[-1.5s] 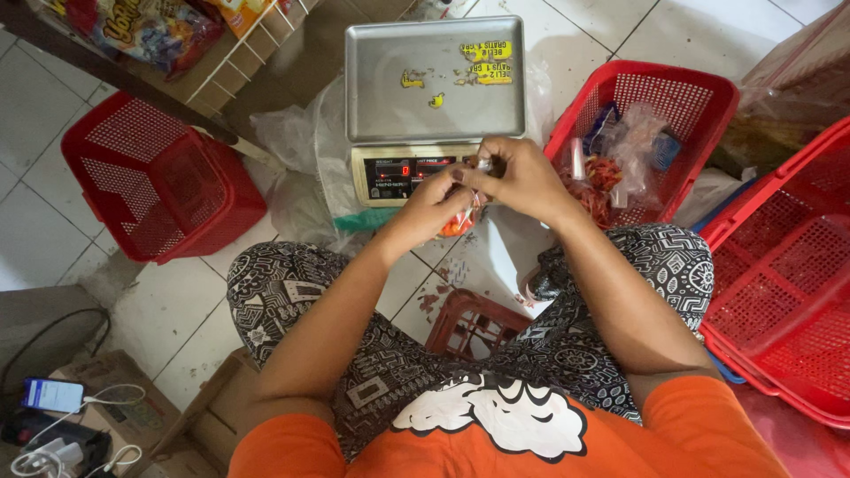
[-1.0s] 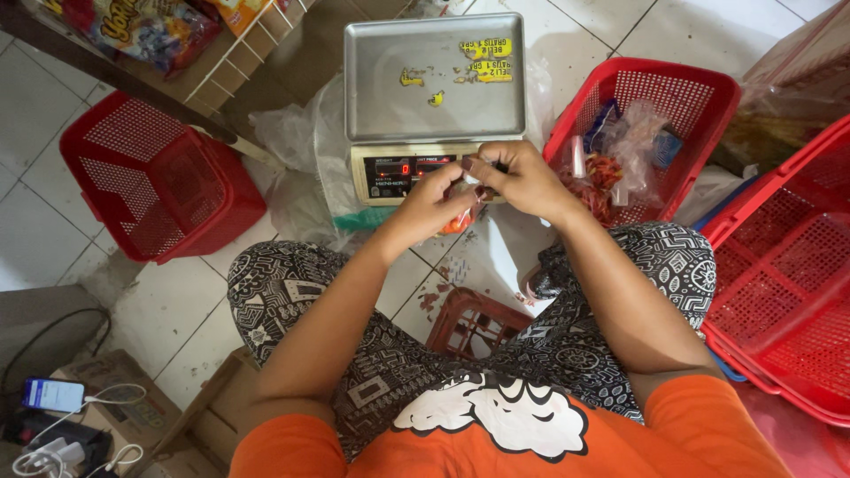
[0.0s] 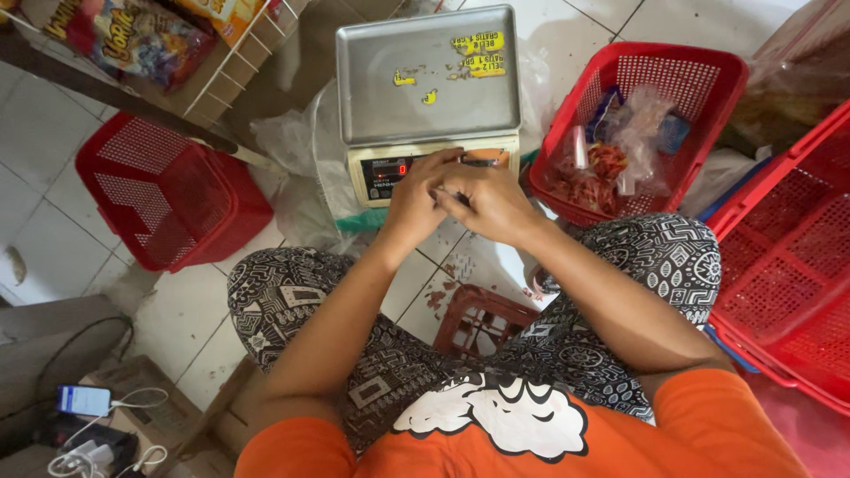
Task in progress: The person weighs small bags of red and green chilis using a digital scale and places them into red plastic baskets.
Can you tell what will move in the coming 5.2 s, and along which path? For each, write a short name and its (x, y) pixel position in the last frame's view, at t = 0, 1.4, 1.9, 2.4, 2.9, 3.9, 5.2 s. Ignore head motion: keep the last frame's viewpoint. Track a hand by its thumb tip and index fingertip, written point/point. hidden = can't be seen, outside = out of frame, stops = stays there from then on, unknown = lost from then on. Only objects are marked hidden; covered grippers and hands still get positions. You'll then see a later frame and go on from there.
small clear bag of red and green chilies: (606, 161) (606, 161) (606, 161) (606, 129) (429, 117) (429, 117) (441, 129)
left hand: (452, 192)/(462, 164) (484, 182)/(485, 143) (459, 188)/(460, 159) (450, 187)/(444, 159) (435, 171)/(424, 154) (414, 155)/(420, 131) (466, 171)/(468, 166)
right hand: (437, 198)/(443, 196) (655, 113)/(657, 104) (642, 157)/(646, 156) (618, 103)/(625, 93) (499, 187)/(495, 173) (510, 219)/(503, 199) (496, 162)/(473, 172)

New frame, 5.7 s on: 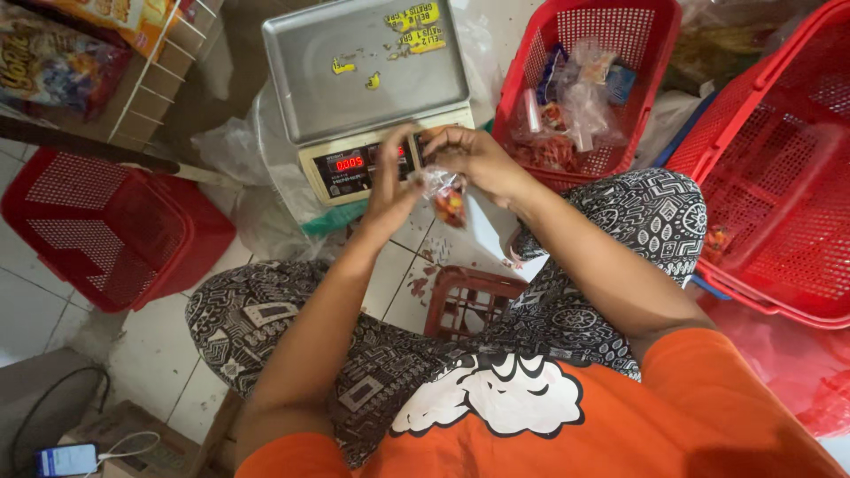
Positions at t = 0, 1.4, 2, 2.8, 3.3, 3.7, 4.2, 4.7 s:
small clear bag of red and green chilies: (448, 199) (433, 221) (405, 230) (404, 233) (417, 175) (470, 173) (435, 208) (421, 184)
left hand: (426, 179)/(405, 137) (447, 196)/(455, 179) (437, 197)/(434, 209) (436, 208)/(434, 208) (411, 182)/(405, 177) (414, 189)/(414, 182) (420, 187)/(422, 177) (419, 169)/(416, 170)
right hand: (437, 165)/(432, 157) (446, 162)/(446, 112) (455, 156)/(447, 135) (443, 153)/(454, 175) (443, 152)/(444, 159) (434, 198)/(424, 185) (442, 176)/(444, 174) (426, 192)/(425, 174)

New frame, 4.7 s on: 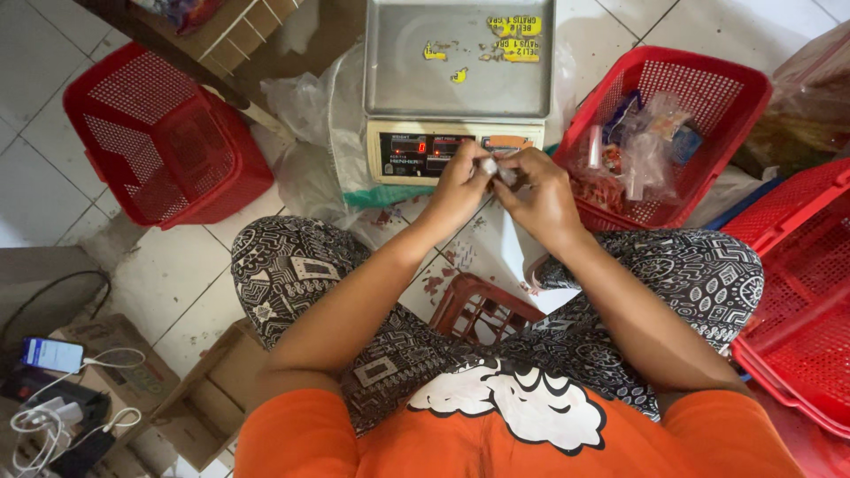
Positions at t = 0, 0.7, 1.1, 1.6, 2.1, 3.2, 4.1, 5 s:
small clear bag of red and green chilies: (497, 175) (503, 185) (496, 199) (498, 196) (503, 192) (500, 189) (496, 193) (498, 215)
left hand: (492, 161)/(489, 161) (503, 192)/(497, 174) (493, 165)/(491, 164) (492, 166)/(493, 164) (499, 177)/(502, 160) (497, 167)/(500, 138) (495, 161)/(495, 160) (511, 161)/(522, 156)
right hand: (499, 184)/(504, 166) (513, 177)/(510, 166) (511, 176)/(510, 171) (512, 177)/(508, 166) (512, 168)/(512, 167) (518, 160)/(519, 155) (502, 179)/(506, 167) (491, 180)/(484, 174)

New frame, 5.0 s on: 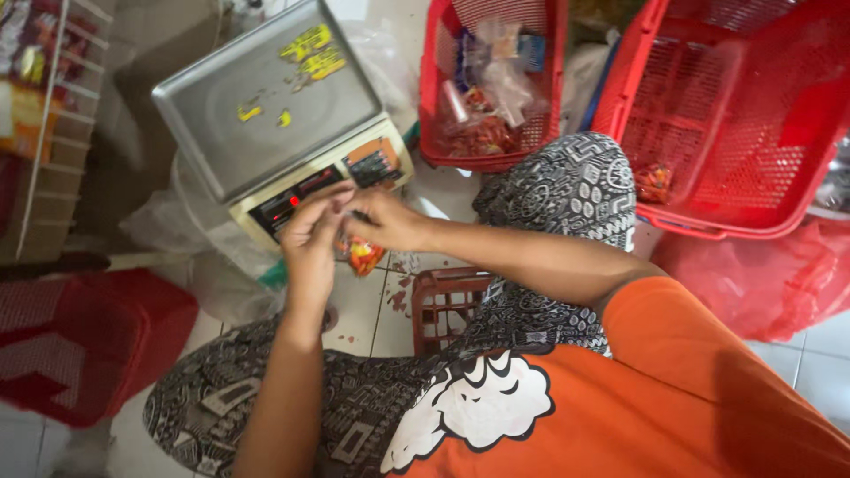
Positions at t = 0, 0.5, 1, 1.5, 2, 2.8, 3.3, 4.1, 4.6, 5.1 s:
small clear bag of red and green chilies: (363, 252) (350, 261) (537, 93) hidden hidden hidden hidden (646, 200) stops
clear bag of red and orange chilies: (482, 137) (482, 137) (482, 137) (482, 137) (482, 137) (289, 83) (268, 119) (266, 143) (323, 184) (347, 220)
left hand: (336, 205)/(345, 194) (293, 197)/(308, 204) (312, 198)/(324, 191) (350, 214)/(358, 208) (350, 226)/(353, 221) (346, 221)/(343, 215) (292, 197)/(283, 186) (320, 189)/(307, 166) (337, 208)/(315, 168) (340, 221)/(347, 218)
right hand: (341, 222)/(334, 219) (329, 226)/(318, 234) (567, 69)/(556, 82) (464, 119)/(461, 112) (472, 179)/(476, 177) (330, 79)/(324, 74) (365, 161)/(351, 153) (322, 190)/(296, 139) (323, 163)/(310, 160) (336, 130)/(331, 133)

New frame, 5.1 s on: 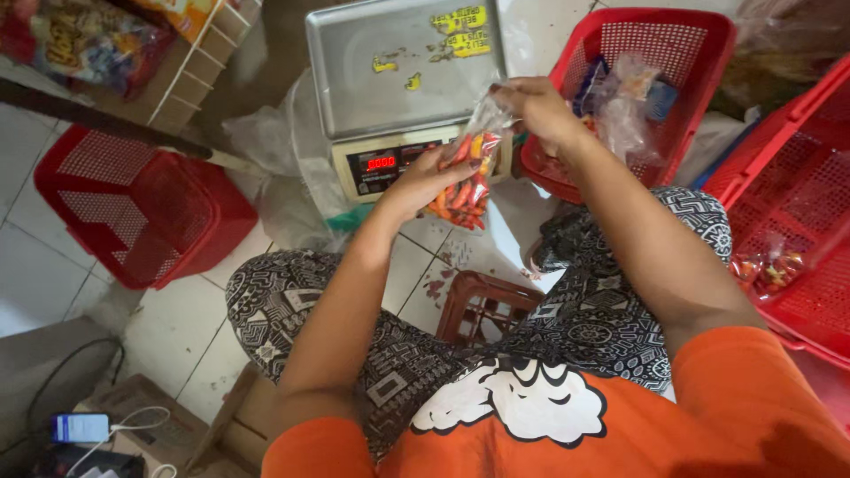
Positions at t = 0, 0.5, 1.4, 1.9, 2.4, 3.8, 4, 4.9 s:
clear bag of red and orange chilies: (466, 179) (457, 191) (449, 200) (443, 206) (441, 211) (443, 219) (451, 222) (410, 72)
few loose red chilies: hidden hidden (489, 131) (495, 155) hidden (500, 131) (487, 153) (530, 101)
left hand: (476, 173)/(478, 174) (463, 168)/(471, 172) (457, 182)/(458, 179) (453, 190)/(459, 181) (451, 191)/(458, 183) (461, 199)/(465, 188) (471, 197)/(476, 185) (418, 116)/(421, 92)
right hand: (496, 90)/(487, 92) (476, 105)/(460, 130) (494, 155)/(482, 138) (499, 144)/(485, 135) (485, 168)/(472, 158) (497, 157)/(479, 134) (483, 184)/(467, 164) (511, 127)/(511, 116)

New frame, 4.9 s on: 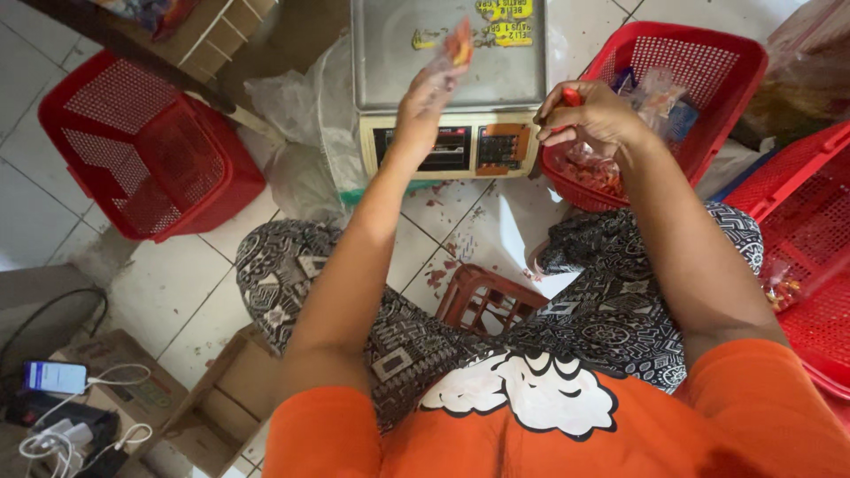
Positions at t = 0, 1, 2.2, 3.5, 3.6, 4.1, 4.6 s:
clear bag of red and orange chilies: (452, 53) (470, 45) (472, 102) (614, 282) (621, 279) (572, 250) (479, 200)
left hand: (454, 99)/(461, 74) (439, 103)/(441, 91) (477, 140)/(453, 84) (654, 214)/(627, 235) (659, 215)/(637, 233) (608, 194)/(582, 214) (494, 170)/(494, 176)
right hand: (546, 122)/(547, 111) (550, 107)/(548, 102) (472, 107)/(462, 100) (688, 221)/(689, 224) (688, 226)/(688, 227) (797, 190)/(816, 161) (558, 107)/(556, 99)

